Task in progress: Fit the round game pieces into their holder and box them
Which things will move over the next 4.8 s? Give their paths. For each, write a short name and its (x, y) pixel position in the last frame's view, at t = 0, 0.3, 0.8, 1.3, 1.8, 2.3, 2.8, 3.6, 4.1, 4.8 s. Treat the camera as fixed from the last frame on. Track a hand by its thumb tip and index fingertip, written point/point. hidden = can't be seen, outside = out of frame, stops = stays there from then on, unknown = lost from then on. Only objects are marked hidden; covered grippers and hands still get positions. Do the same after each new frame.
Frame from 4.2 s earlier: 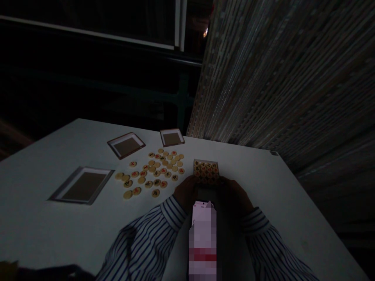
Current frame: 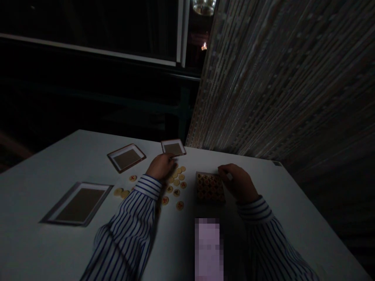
round wooden game piece: hidden hidden hidden hidden (176, 163) (180, 154) (189, 157) (202, 166) stops
left hand: (173, 160)/(175, 158) (175, 161)/(176, 160) (176, 163)/(177, 162) (178, 165)/(177, 167) (178, 163)/(179, 162) (182, 155)/(185, 151) (194, 158)/(189, 154) (203, 167)/(204, 165) (203, 169)/(204, 169) (201, 165)/(198, 164)
right hand: (220, 171)/(218, 170) (208, 159)/(206, 156) (201, 157)/(200, 153) (202, 159)/(200, 154) (202, 160)/(201, 155) (204, 159)/(203, 154) (205, 161)/(203, 155) (207, 169)/(206, 169) (205, 169)/(205, 169) (204, 172)/(202, 166)

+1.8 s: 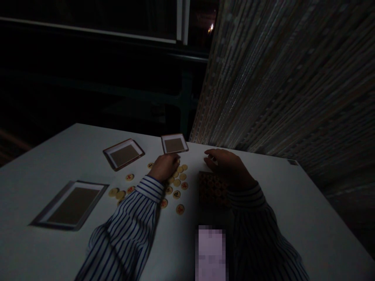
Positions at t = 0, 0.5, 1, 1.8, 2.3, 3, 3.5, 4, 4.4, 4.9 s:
round wooden game piece: (177, 161) (182, 153) (191, 156) (206, 167) (205, 167) (205, 169) (204, 170) hidden hidden hidden
left hand: (179, 161)/(180, 160) (184, 153)/(186, 149) (197, 158)/(191, 152) (208, 169)/(209, 166) (207, 171)/(208, 170) (205, 167)/(202, 165) (202, 171)/(201, 166) (195, 167)/(196, 162) stops
right hand: (207, 160)/(205, 153) (209, 159)/(207, 152) (210, 161)/(207, 154) (212, 170)/(211, 170) (210, 171)/(210, 170) (208, 174)/(206, 168) (206, 174)/(207, 172) (206, 178)/(207, 178) (204, 179)/(204, 180) unknown

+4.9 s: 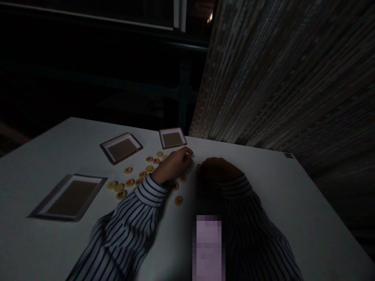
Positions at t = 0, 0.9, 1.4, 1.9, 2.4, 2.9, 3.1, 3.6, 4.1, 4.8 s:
left hand: (192, 160)/(194, 156) (188, 157)/(191, 152) (172, 141)/(173, 141) (157, 134)/(157, 134) (153, 132)/(154, 133) (147, 133)/(148, 133) (132, 137)/(134, 137) (122, 160)/(126, 159) (150, 172)/(154, 168) (152, 172)/(156, 170)

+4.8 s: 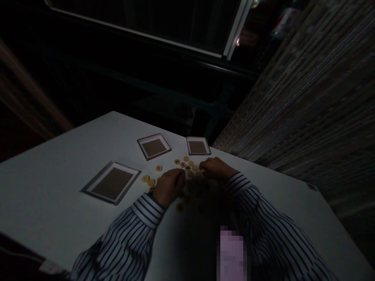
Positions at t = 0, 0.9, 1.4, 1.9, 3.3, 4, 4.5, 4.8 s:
round wooden game piece: (202, 170) (205, 162) (209, 163) (221, 170) (233, 173) (231, 171) (228, 171) (228, 173)
left hand: (183, 175)/(185, 173) (183, 175)/(185, 174) (183, 175)/(185, 173) (194, 175)/(196, 171) (234, 177)/(234, 170) (233, 173)/(232, 169) (230, 172)/(227, 169) (230, 173)/(226, 169)
right hand: (205, 172)/(201, 169) (206, 160)/(201, 160) (210, 162)/(205, 161) (224, 169)/(217, 166) (238, 176)/(234, 170) (233, 176)/(229, 169) (229, 175)/(226, 169) (229, 177)/(226, 170)

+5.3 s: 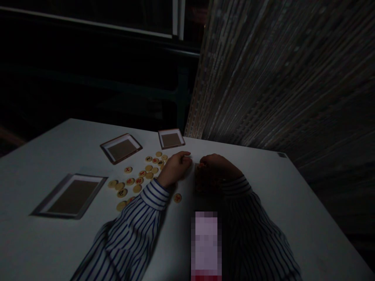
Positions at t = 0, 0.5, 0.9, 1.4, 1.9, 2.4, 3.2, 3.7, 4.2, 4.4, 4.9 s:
left hand: (192, 161)/(192, 155) (184, 154)/(184, 148) (179, 149)/(176, 144) (173, 146)/(171, 141) (166, 143)/(164, 138) (156, 139)/(155, 133) (116, 133)/(116, 128) (110, 156)/(111, 153) (118, 168)/(122, 162) (116, 169)/(122, 162) (120, 169)/(126, 162)
right hand: (202, 165)/(203, 166) (200, 166)/(204, 168) (201, 166)/(203, 168) (198, 166)/(201, 168) (198, 166)/(201, 169) (200, 166)/(202, 168) (198, 162)/(195, 159) (186, 164)/(184, 160) (158, 165)/(160, 165) (147, 165)/(150, 165) (133, 170)/(136, 166)

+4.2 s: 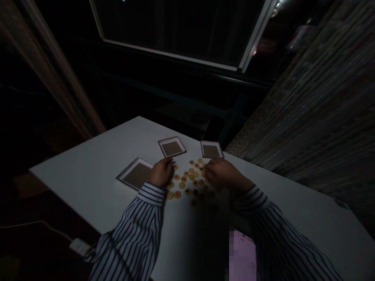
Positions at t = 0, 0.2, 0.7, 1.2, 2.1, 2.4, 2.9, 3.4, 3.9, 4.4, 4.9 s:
round wooden game piece: (176, 167) (176, 167) (176, 167) (177, 166) (177, 162) (177, 162) (179, 162) (183, 166) (204, 172) (218, 179) (234, 182)
left hand: (172, 164)/(173, 160) (170, 164)/(173, 160) (172, 165)/(176, 160) (173, 165)/(176, 158) (175, 161)/(177, 159) (178, 161)/(177, 159) (183, 165)/(180, 160) (188, 169)/(184, 163) (206, 174)/(202, 170) (221, 177)/(218, 174) (236, 179)/(235, 175)
right hand: (207, 172)/(206, 172) (197, 168)/(197, 169) (182, 169)/(182, 166) (176, 169)/(178, 166) (177, 165)/(178, 162) (181, 165)/(181, 158) (203, 163)/(202, 156) (219, 168)/(216, 160) (233, 174)/(230, 166) (243, 178)/(239, 172) (250, 184)/(243, 179)

